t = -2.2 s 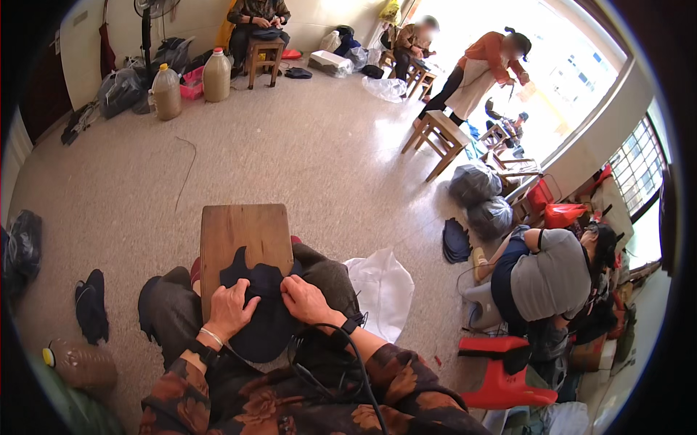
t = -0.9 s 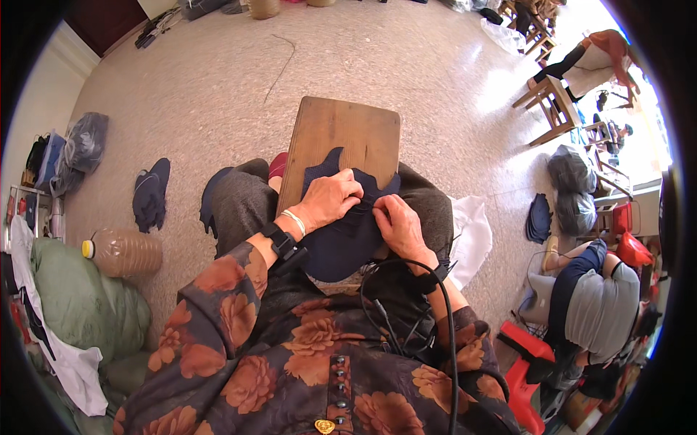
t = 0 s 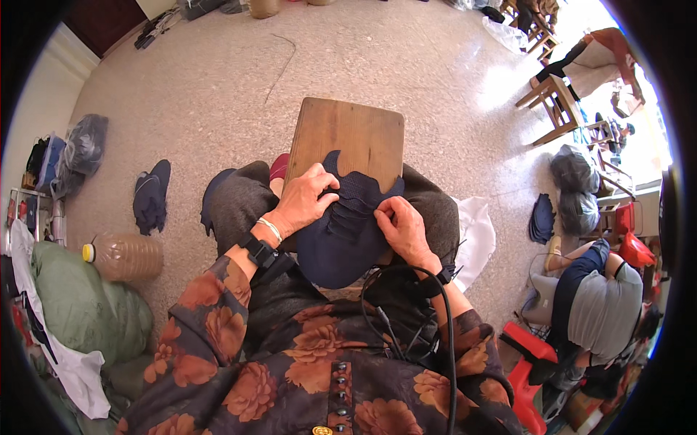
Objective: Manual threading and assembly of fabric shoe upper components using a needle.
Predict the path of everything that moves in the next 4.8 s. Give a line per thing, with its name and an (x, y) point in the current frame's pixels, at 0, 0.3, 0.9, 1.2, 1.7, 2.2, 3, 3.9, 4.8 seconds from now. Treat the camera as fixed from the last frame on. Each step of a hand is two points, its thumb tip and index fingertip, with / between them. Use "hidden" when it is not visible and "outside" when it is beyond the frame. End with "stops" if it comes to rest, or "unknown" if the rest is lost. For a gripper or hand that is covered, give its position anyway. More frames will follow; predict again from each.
right hand: (378, 214)/(383, 211) (369, 209)/(373, 199) (359, 201)/(359, 195) (343, 202)/(347, 200) (358, 197)/(359, 195) (373, 214)/(373, 198) (365, 220)/(370, 198) (363, 221)/(367, 199) (373, 216)/(369, 206)

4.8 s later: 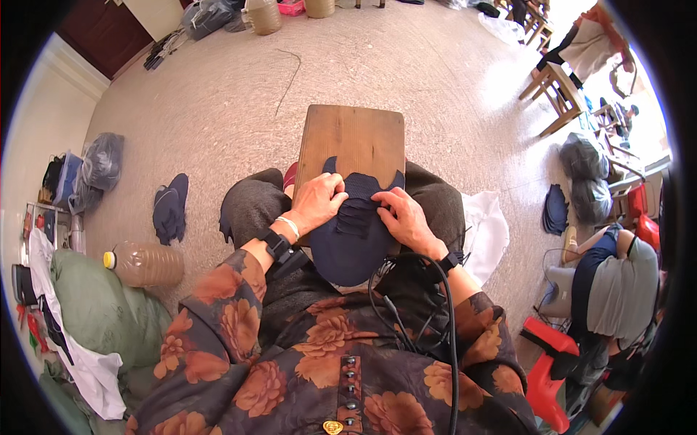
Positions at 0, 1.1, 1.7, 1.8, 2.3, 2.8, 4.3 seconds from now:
navy fabric shoe upper with laces: (353, 226) (348, 229) (349, 222) (348, 222) (350, 219) (341, 208) (235, 209)
left hand: (344, 195)/(338, 193) (336, 204)/(336, 200) (329, 201)/(329, 194) (325, 201)/(320, 193) (317, 220)/(303, 215) (318, 197)/(316, 187) (223, 213)/(224, 215)
right hand: (380, 210)/(377, 200) (356, 216)/(353, 198) (389, 214)/(392, 199) (387, 215)/(391, 198) (397, 211)/(400, 200) (396, 209)/(393, 201) (373, 178)/(369, 149)

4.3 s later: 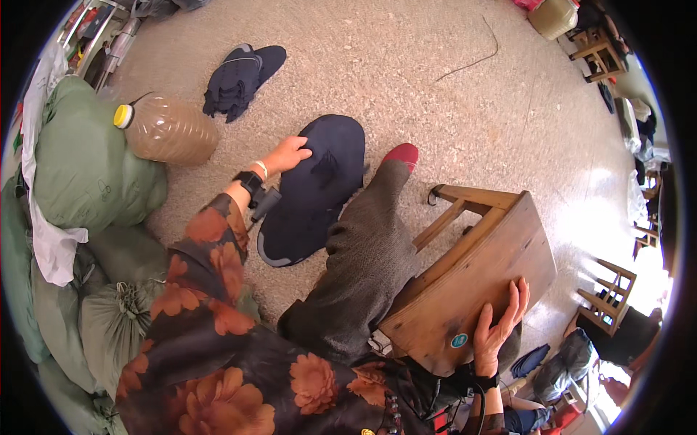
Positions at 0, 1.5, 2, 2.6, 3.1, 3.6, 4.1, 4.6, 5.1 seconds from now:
navy fabric shoe upper with gray toe lining: (292, 228) (305, 228) (304, 222) (296, 155) (483, 367) (481, 331) (476, 326) (484, 352) (493, 340)
left hand: (310, 147)/(309, 149) (301, 234)/(286, 218) (294, 230)/(288, 227) (256, 142)/(246, 140) (501, 303)/(489, 290) (457, 291)/(457, 280) (424, 350)/(461, 313) (423, 356)/(436, 345) (443, 318)/(431, 324)
right hand: (490, 306)/(515, 282) (498, 312)/(523, 290) (499, 310)/(523, 288) (506, 318)/(521, 303) (499, 362)/(503, 352) (482, 341)/(506, 330) (476, 326)/(500, 314) (479, 350)/(511, 338) (487, 349)/(496, 338)

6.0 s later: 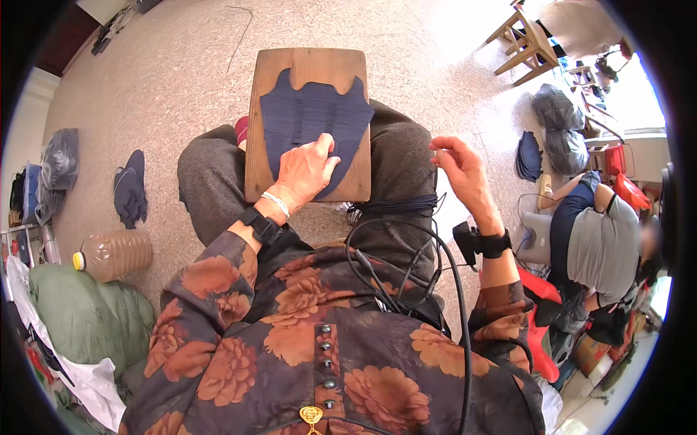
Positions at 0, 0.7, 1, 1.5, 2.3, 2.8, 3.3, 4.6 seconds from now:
dark shoelace cord: hidden hidden hidden (407, 189) (465, 197) (461, 205) (351, 211) (291, 158)
metal needle: hidden hidden hidden (423, 163) hidden hidden (474, 101) hidden
left hand: (336, 158)/(328, 149) (331, 162)/(325, 151) (333, 162)/(327, 152) (402, 204)/(395, 205) (347, 215)/(345, 223) (323, 241)/(318, 237) (252, 139)/(252, 142) (339, 170)/(344, 151)
right hand: (439, 151)/(433, 143) (447, 173)/(444, 161) (441, 177)/(440, 169) (443, 151)/(430, 155) (589, 178)/(585, 180) (559, 153)/(555, 148) (477, 107)/(465, 100) (342, 166)/(344, 166)

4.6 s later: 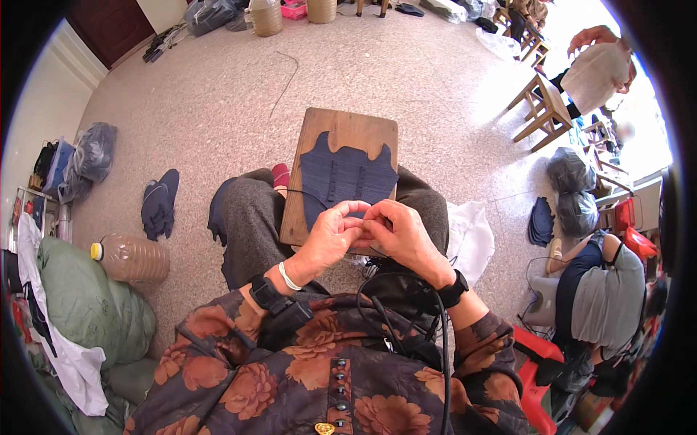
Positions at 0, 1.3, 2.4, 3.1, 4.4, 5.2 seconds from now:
dark shoelace cord: (327, 209) (370, 245) stops
left hand: (367, 225)/(372, 209) (356, 199)/(363, 201) (357, 198)/(364, 204) (358, 199)/(363, 207) (357, 198)/(359, 205) (365, 204)/(367, 208)
right hand: (369, 222)/(371, 222) (383, 211)/(376, 209) (378, 211)/(377, 215) (376, 213)/(376, 217) (374, 217)/(377, 213) (377, 213)/(377, 217)

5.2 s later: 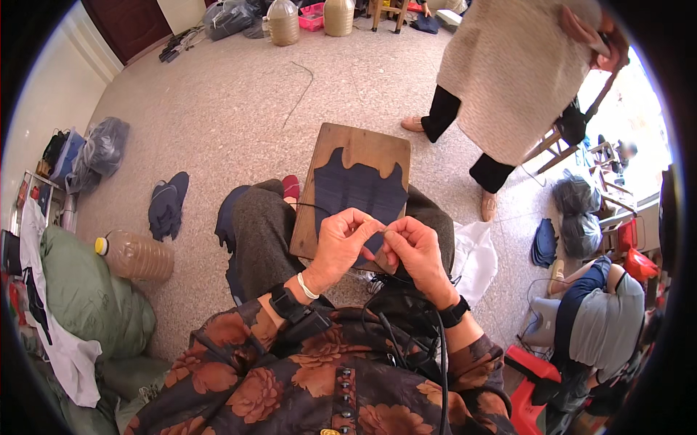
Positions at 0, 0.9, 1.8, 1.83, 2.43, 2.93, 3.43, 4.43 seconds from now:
dark shoelace cord: (376, 264) (376, 262) (376, 264) (376, 264) (369, 260) (361, 244) (372, 216) (367, 233)
metal needle: (382, 229) (379, 227) (380, 228) (379, 228) (414, 205) (409, 189) (388, 219) (372, 220)
left hand: (376, 222)/(377, 226) (373, 219)/(374, 222) (372, 220)/(372, 224) (372, 220)/(372, 224) (339, 224)/(339, 221) (321, 210)/(321, 208) (360, 217)/(361, 212) (366, 233)/(361, 232)
right hand: (387, 231)/(386, 236) (384, 233)/(382, 233) (388, 232)/(385, 235) (388, 232)/(385, 234) (424, 219)/(420, 217) (417, 195)/(412, 188) (394, 233)/(390, 235) (378, 239)/(379, 233)

